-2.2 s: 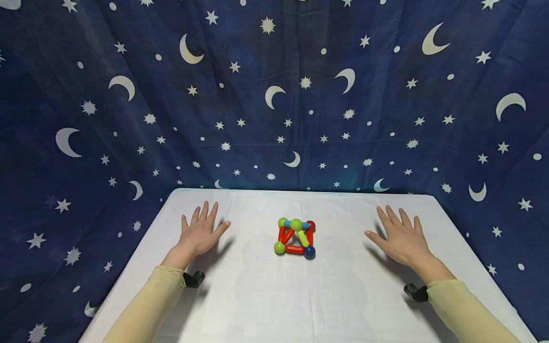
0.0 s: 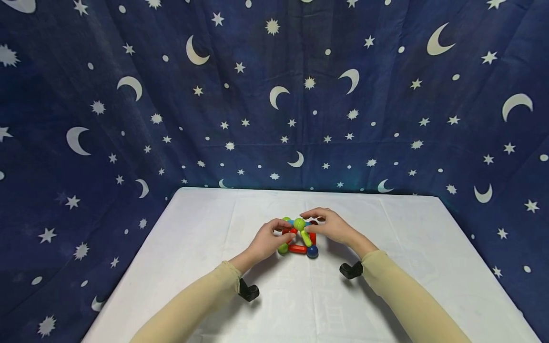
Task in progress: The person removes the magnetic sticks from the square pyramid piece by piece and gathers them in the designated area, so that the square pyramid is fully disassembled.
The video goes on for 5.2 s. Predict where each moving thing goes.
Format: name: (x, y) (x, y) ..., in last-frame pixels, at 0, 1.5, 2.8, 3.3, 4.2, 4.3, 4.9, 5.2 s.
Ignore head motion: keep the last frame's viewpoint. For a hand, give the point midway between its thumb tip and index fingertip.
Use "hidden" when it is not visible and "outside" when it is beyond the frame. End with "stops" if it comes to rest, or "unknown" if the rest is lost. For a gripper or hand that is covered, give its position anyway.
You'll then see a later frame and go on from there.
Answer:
red magnetic stick: (292, 233) (289, 235) (284, 233) (283, 232) (285, 222) stops
green magnetic stick: (305, 238) (305, 238) (303, 238) (304, 238) (298, 242) (298, 242) (296, 238) (294, 237)
blue magnetic stick: (308, 225) hidden hidden hidden (313, 241) stops
left hand: (295, 232) (297, 231) (290, 228) (287, 236) (282, 229) (281, 228) (302, 237) (301, 234)

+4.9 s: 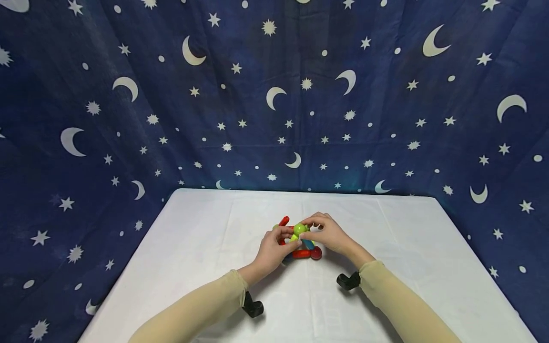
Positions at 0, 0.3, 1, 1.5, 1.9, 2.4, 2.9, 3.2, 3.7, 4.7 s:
magnetic stick-and-ball structure: (298, 244) (296, 242) (294, 239) (294, 238) (294, 238) (293, 238) (292, 237) (292, 237) (289, 235) (289, 230)
green magnetic ball: (299, 230) (298, 228) (295, 224) (295, 224) (295, 224) (295, 224) (301, 222) (305, 221) (303, 223) (289, 221)
red magnetic stick: (283, 222) (283, 219) (281, 216) (282, 217) (282, 216) (282, 217) (281, 216) (282, 217) (285, 213) (294, 209)
green magnetic stick: (293, 239) (291, 237) (289, 234) (289, 235) (288, 234) (287, 235) (283, 234) (281, 235) (277, 229) (276, 214)
blue magnetic stick: (308, 244) (307, 243) (303, 239) (303, 239) (303, 239) (303, 239) (304, 238) (306, 237) (301, 238) (284, 233)
left hand: (299, 238) (298, 235) (295, 232) (294, 232) (294, 232) (294, 231) (288, 231) (286, 237) (276, 236) (288, 225)
right hand: (301, 232) (299, 230) (297, 226) (297, 226) (297, 226) (297, 226) (302, 224) (307, 223) (304, 225) (293, 222)

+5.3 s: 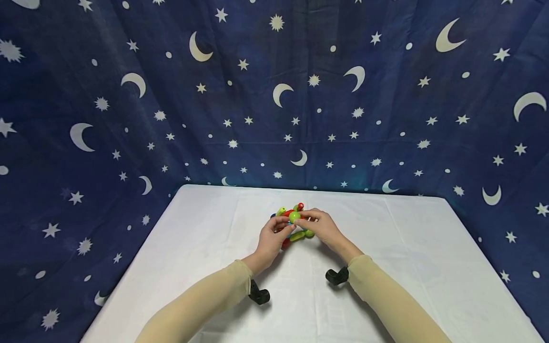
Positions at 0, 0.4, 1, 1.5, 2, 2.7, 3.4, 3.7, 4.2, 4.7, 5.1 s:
magnetic stick-and-ball structure: (293, 228) (292, 228) (293, 227) (291, 226) (283, 227) stops
green magnetic ball: (294, 217) (296, 217) (303, 213) (313, 211) (301, 221) (301, 222) (302, 222) (302, 221) (302, 221) (328, 212) (362, 215)
blue magnetic stick: hidden hidden (307, 225) (310, 223) (295, 231) stops
blue magnetic stick: (290, 226) (290, 226) (290, 226) (287, 229) (270, 225) stops
left hand: (294, 223) (294, 224) (295, 226) (289, 235) (266, 227) (301, 229) stops
right hand: (297, 219) (298, 219) (307, 213) (316, 213) (304, 224) (304, 226) (304, 226) (304, 224) (305, 224) (332, 214) (365, 215)

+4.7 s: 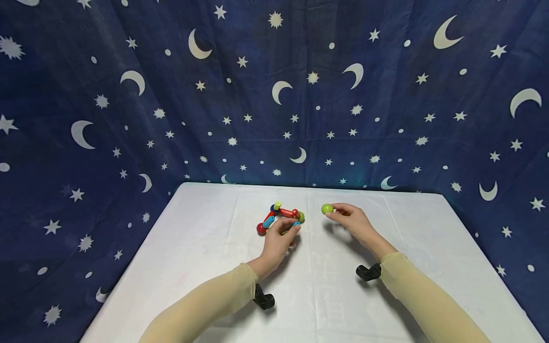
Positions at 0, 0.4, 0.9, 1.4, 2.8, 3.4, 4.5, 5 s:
green magnetic ball: (327, 209) (361, 211) (353, 210) stops
blue magnetic stick: (296, 226) (296, 226) (295, 225) (294, 227) (294, 229) (299, 234) (298, 231) (306, 231)
left hand: (300, 224) (300, 225) (300, 226) (299, 229) (292, 237) stops
right hand: (331, 210) (364, 211) (357, 211) (356, 212) (304, 230) (301, 233) (301, 231) (309, 231)

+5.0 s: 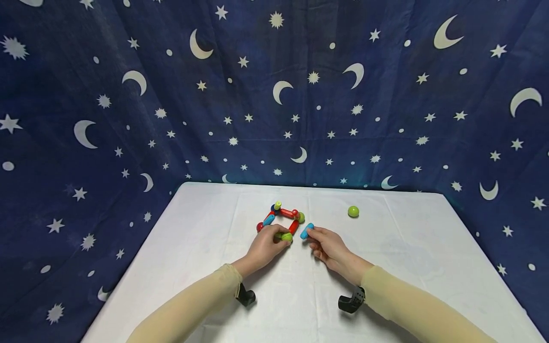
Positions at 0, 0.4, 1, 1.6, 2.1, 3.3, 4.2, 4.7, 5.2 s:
magnetic stick-and-ball structure: (280, 223) (280, 224) (281, 224) (280, 225) (280, 224) (271, 226) (262, 222) stops
blue magnetic stick: (307, 231) (347, 232) (357, 234) stops
red magnetic stick: (296, 213) (296, 213) (296, 213) (296, 213) (296, 213) (302, 224) (289, 232) stops
blue magnetic stick: (269, 220) (269, 220) (269, 220) (269, 220) (269, 220) (258, 217) (252, 210) stops
left hand: (292, 239) (291, 241) (290, 242) (290, 242) (290, 242) (269, 243) (280, 236) stops
right hand: (310, 230) (349, 230) (360, 233) (360, 232) (356, 221) (304, 223) (290, 234) (291, 230) (292, 229)

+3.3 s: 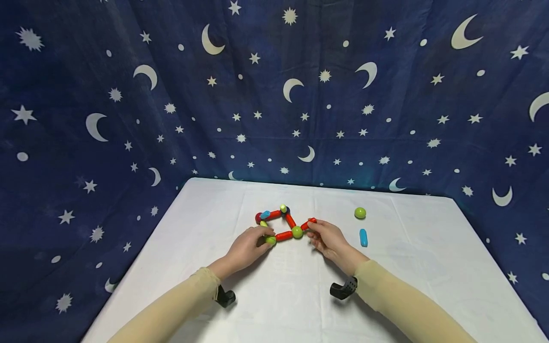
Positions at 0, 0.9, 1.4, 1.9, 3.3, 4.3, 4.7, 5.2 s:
red magnetic stick: (309, 224) (296, 232) (296, 230) (295, 229) (381, 239) stops
green magnetic stick: (284, 209) (278, 209) (278, 208) (277, 208) (279, 208) (278, 208) (279, 208) (292, 218)
left hand: (276, 242) (286, 235) (286, 235) (286, 235) (286, 235) (287, 236) (286, 236) (290, 248)
right hand: (310, 223) (296, 233) (297, 230) (298, 229) (384, 237) (380, 238) (381, 236) (356, 215)

